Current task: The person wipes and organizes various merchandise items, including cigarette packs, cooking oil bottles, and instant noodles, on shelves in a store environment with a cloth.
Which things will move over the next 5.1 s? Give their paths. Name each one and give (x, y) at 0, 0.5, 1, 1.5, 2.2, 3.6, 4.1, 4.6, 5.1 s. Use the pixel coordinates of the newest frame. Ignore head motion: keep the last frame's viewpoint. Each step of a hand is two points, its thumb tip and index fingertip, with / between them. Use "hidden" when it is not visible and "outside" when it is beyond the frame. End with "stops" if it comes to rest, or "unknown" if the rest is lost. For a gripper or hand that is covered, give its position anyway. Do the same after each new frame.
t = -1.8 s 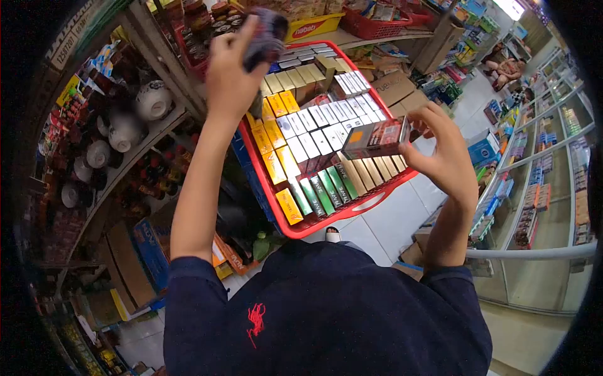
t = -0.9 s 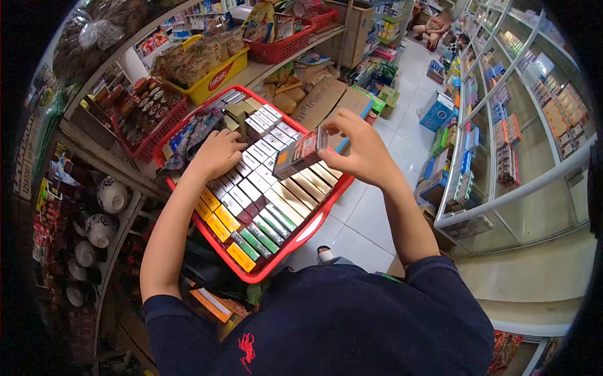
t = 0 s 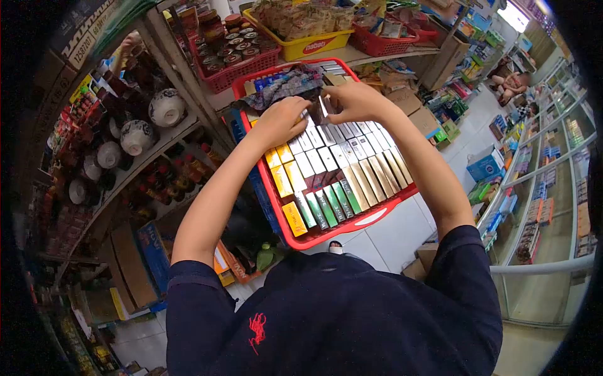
dark plaid cloth: (285, 86) (285, 86) (303, 86) (405, 126) (428, 173) (402, 177) stops
left hand: (306, 121)/(309, 107) (304, 116)/(308, 100) (299, 100)/(295, 76) (392, 129)/(400, 105) (327, 229)/(329, 182) (297, 100)/(291, 83) (312, 97)/(302, 81) (338, 98)/(335, 84) (336, 100)/(335, 87)
right hand: (333, 120)/(331, 100) (320, 119)/(313, 106) (395, 149)/(389, 140) (404, 169)/(427, 121) (434, 178)/(451, 160) (410, 186)/(416, 157) stops

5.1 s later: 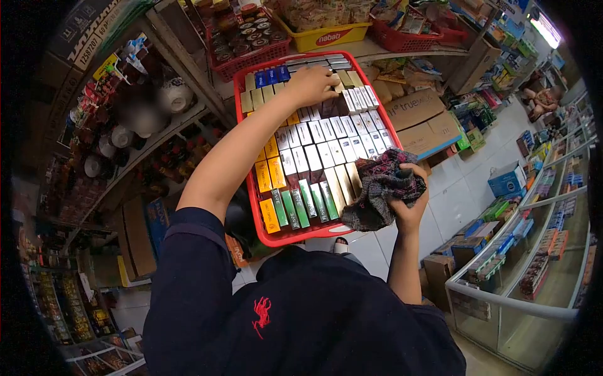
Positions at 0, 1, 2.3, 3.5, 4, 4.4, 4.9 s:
gold cigarette pack: (246, 102) (246, 102) (252, 56) (290, 163) (304, 178) stops
left hand: (335, 95)/(336, 82) (306, 87)/(303, 66) (233, 41)/(234, 34) (284, 167)/(300, 144) (304, 188)/(310, 165) (298, 181)/(305, 169) (298, 169)/(301, 145)

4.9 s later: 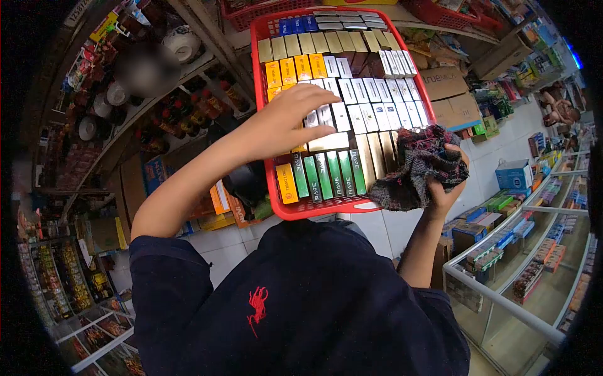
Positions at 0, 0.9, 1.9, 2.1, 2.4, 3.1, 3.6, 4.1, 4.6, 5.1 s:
dark plaid cloth: (421, 167) (416, 140) (370, 132) (388, 109) (366, 94) (253, 139) (258, 55) (277, 183) (208, 341) outside
left hand: (329, 133)/(333, 104) (312, 182)/(303, 132) unknown
right hand: (427, 177)/(447, 146) (406, 157)/(415, 130) (373, 154)/(384, 124) (383, 123)/(394, 94) (359, 112)/(366, 82) (237, 158)/(248, 110) (259, 183)/(255, 155) (238, 224)/(226, 216) (221, 331)/(217, 326) (192, 352)/(194, 351)

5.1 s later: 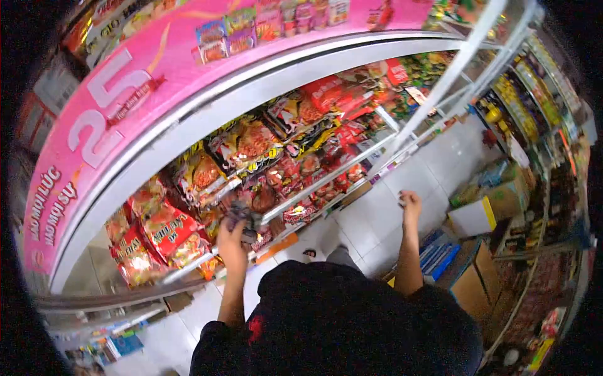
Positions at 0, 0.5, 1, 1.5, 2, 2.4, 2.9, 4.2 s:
dark plaid cloth: (241, 218) (290, 181) (283, 185) (297, 184) (379, 205) (438, 244) (476, 219) (505, 117)
left hand: (239, 236)/(239, 218) (305, 201)/(296, 182) (293, 205)/(284, 187) (304, 204)/(287, 180) (356, 215)/(353, 207) (513, 288)/(514, 291) (549, 235)/(545, 242) (501, 117)/(503, 110)
right hand: (406, 193)/(403, 191) (416, 97)/(419, 97) (416, 126)/(420, 121) (300, 215)/(298, 190) (382, 211)/(385, 196) (438, 244)/(442, 239) (476, 219)/(479, 216) (507, 114)/(506, 115)

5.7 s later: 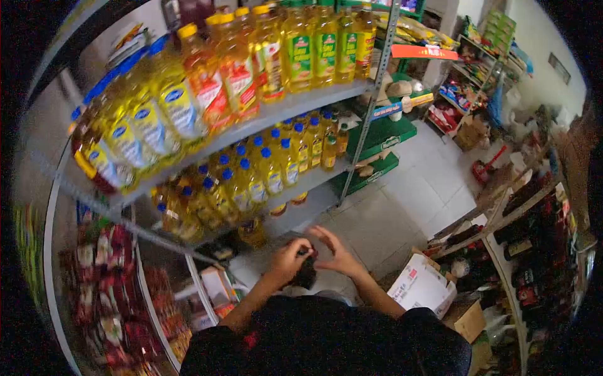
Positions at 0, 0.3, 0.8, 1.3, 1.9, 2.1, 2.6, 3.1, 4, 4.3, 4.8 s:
dark plaid cloth: (302, 265) (335, 193) (428, 128) (412, 55) (413, 51) (429, 51) (458, 56) (435, 54) (420, 52) (401, 52) (430, 55)
left hand: (311, 253)/(308, 245) (339, 162)/(338, 156) (398, 118)/(395, 115) (405, 82)/(400, 71) (407, 70)/(403, 61) (405, 67)/(398, 59) (401, 59)/(398, 55) (403, 59)/(401, 54) (403, 62)/(401, 56) (398, 64)/(396, 59) (397, 65)/(397, 60)
right hand: (315, 260)/(317, 233) (329, 218)/(331, 204) (441, 126)/(434, 122) (401, 58)/(403, 48) (410, 54)/(415, 47) (426, 55)/(430, 48) (456, 54)/(458, 54) (434, 57)/(436, 51) (419, 54)/(421, 49) (401, 56)/(402, 50) (429, 58)/(431, 52)

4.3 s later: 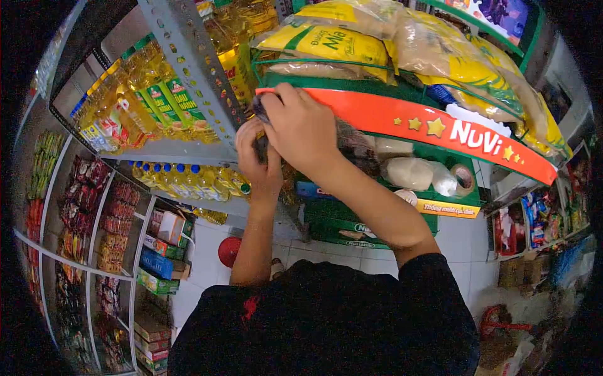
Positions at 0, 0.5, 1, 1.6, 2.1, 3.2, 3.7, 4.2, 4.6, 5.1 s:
dark plaid cloth: (268, 113) (443, 141) (541, 198) (460, 223) (452, 221) (419, 210) (373, 203) (320, 198) (308, 198) (264, 199)
left hand: (272, 139)/(262, 127) (271, 140)/(267, 131) (287, 157)/(285, 152) (330, 206)/(330, 197) (333, 202)/(331, 198) (330, 207)/(332, 198) (324, 213)/(328, 199) (300, 216)/(297, 195) (304, 220)/(299, 197) (263, 202)/(264, 184)
right hand: (273, 123)/(274, 108) (436, 149)/(450, 134) (551, 192)/(554, 193) (470, 213)/(475, 212) (455, 214)/(460, 211) (418, 207)/(424, 204) (372, 204)/(378, 197) (318, 201)/(322, 192) (306, 199)/(312, 189) (264, 203)/(270, 186)

